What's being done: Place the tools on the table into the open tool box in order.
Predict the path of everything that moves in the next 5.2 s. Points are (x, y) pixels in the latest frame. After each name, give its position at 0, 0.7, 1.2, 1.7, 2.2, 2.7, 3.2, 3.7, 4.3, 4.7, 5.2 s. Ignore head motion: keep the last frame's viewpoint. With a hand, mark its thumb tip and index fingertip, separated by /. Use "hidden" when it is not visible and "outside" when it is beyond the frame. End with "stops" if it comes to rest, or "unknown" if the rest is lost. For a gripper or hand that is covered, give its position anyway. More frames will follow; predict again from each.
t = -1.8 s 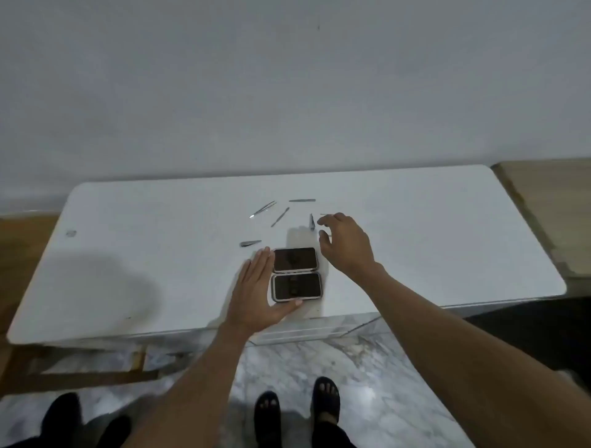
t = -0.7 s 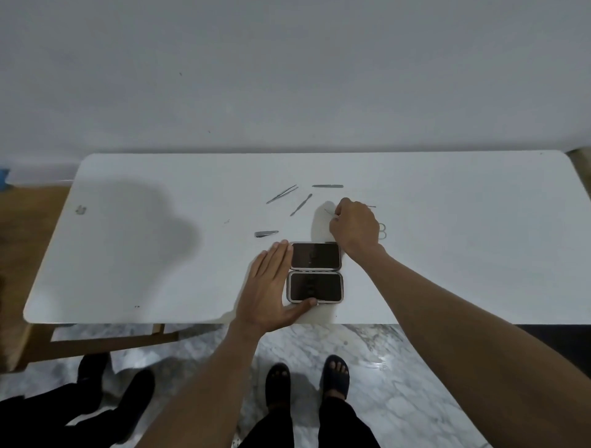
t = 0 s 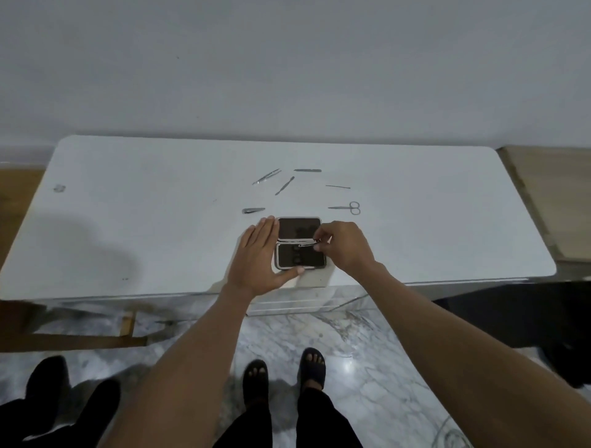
large nail clipper: (308, 245) (299, 261) stops
small metal scissors: (347, 208) (347, 208) (347, 208) (347, 208) (346, 208) (344, 210) (326, 245) (318, 253) (304, 254) stops
right hand: (317, 246)/(315, 241) (312, 264)/(307, 258) (307, 261)/(305, 255) (360, 210)/(355, 204) (363, 212)/(354, 210) (365, 215)/(361, 212) (347, 244)/(339, 238) (339, 250)/(335, 245) (324, 250)/(323, 245) (318, 251)/(317, 250) (287, 200)/(288, 198)

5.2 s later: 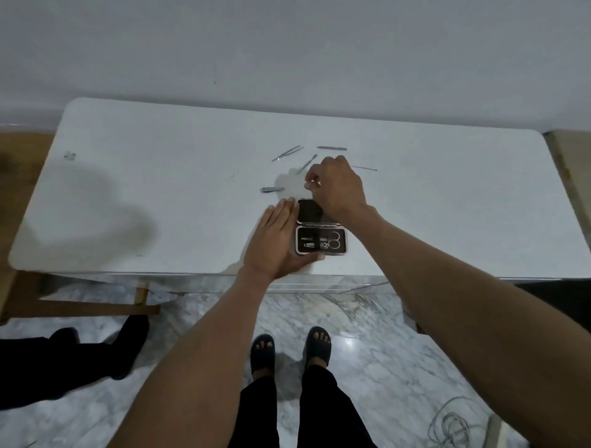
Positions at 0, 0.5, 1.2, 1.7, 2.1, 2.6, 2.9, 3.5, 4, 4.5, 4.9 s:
small slanted nail clipper: (272, 189) (269, 190) (276, 180) (313, 191) (332, 223) (327, 231) (327, 230) (331, 232) (319, 232) stops
right hand: (310, 180)/(310, 178) (271, 185)/(269, 177) (283, 180)/(282, 180) (314, 191)/(313, 189) (338, 220)/(334, 217) (332, 232)/(328, 228) (335, 234)/(331, 228) (343, 236)/(341, 227) (331, 232)/(327, 226) (329, 230)/(328, 227) (330, 213)/(331, 210)

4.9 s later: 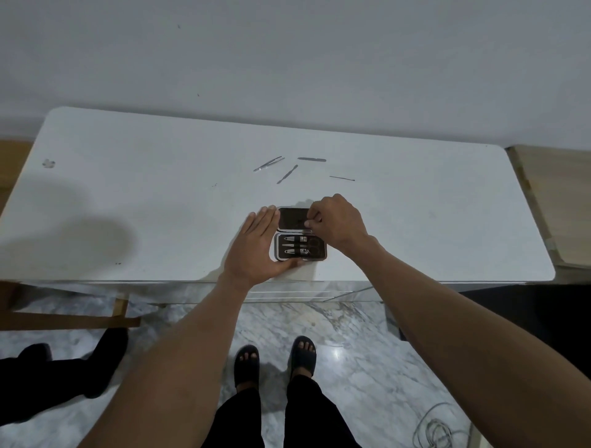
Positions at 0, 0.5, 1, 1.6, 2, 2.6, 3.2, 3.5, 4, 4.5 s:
flat metal nail file: (312, 159) (312, 159) (311, 161) (309, 164) (308, 164) (313, 180) (316, 222) (316, 223) (312, 223) (305, 224)
right hand: (309, 220)/(310, 218) (307, 174)/(305, 171) (298, 163)/(293, 161) (323, 159)/(315, 160) (320, 160)/(318, 162) (319, 180)/(318, 180) (324, 222)/(321, 218) (323, 224)/(318, 220) (321, 220)/(313, 215) (318, 217)/(313, 219)

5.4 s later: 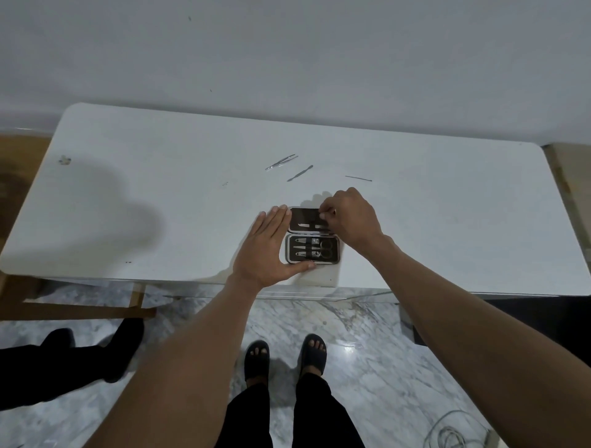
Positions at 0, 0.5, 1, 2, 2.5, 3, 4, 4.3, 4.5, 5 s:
metal tweezers: (282, 162) (282, 162) (282, 161) (323, 206) (331, 221) (316, 219) (311, 219) stops
right hand: (325, 211)/(323, 211) (322, 171)/(320, 169) (292, 155)/(286, 154) (341, 207)/(337, 207) (356, 218)/(349, 218) (336, 215)/(333, 219) (343, 197)/(343, 201) (375, 185)/(372, 185) (380, 178)/(377, 176) (384, 186)/(374, 185)

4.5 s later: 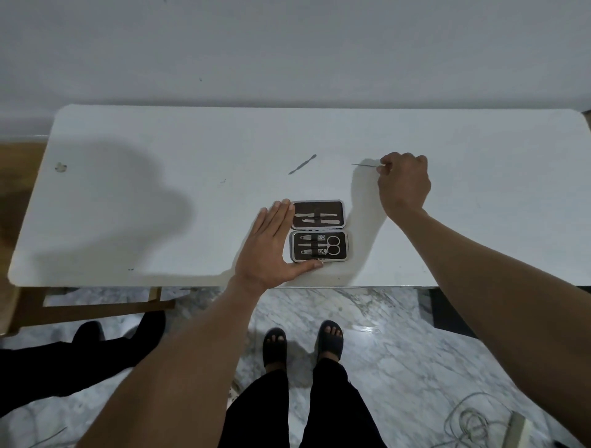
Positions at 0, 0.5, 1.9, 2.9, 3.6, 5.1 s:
thin metal ear pick: (367, 165) (366, 165) (359, 173) (331, 206) (329, 207) (325, 209)
right hand: (390, 165)/(387, 163) (395, 174)/(385, 172) (376, 177)/(380, 174) (344, 210)/(348, 208) (342, 211)/(345, 210) (338, 204)/(334, 204)

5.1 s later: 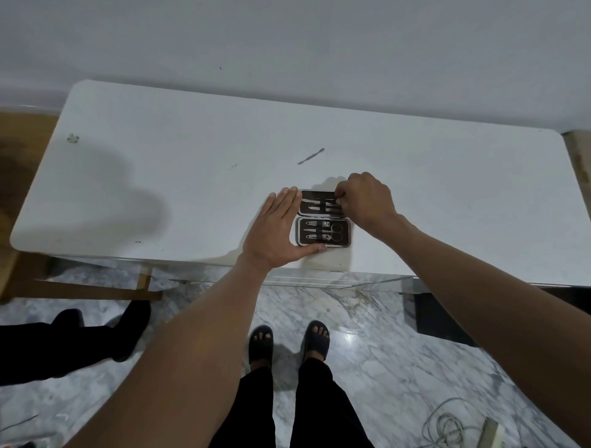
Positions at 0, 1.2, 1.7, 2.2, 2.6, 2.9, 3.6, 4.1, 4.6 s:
metal cuticle pusher: (311, 156) (311, 156) (311, 156) (310, 154) (322, 158) (333, 181) (340, 194) (323, 195) (320, 195)
right hand: (344, 194)/(339, 194) (333, 171)/(332, 172) (330, 146)/(325, 142) (331, 147)/(327, 150) (344, 157)/(340, 161) (357, 178)/(348, 178) (359, 191)/(350, 191) (341, 195)/(335, 195) (339, 188)/(335, 184)

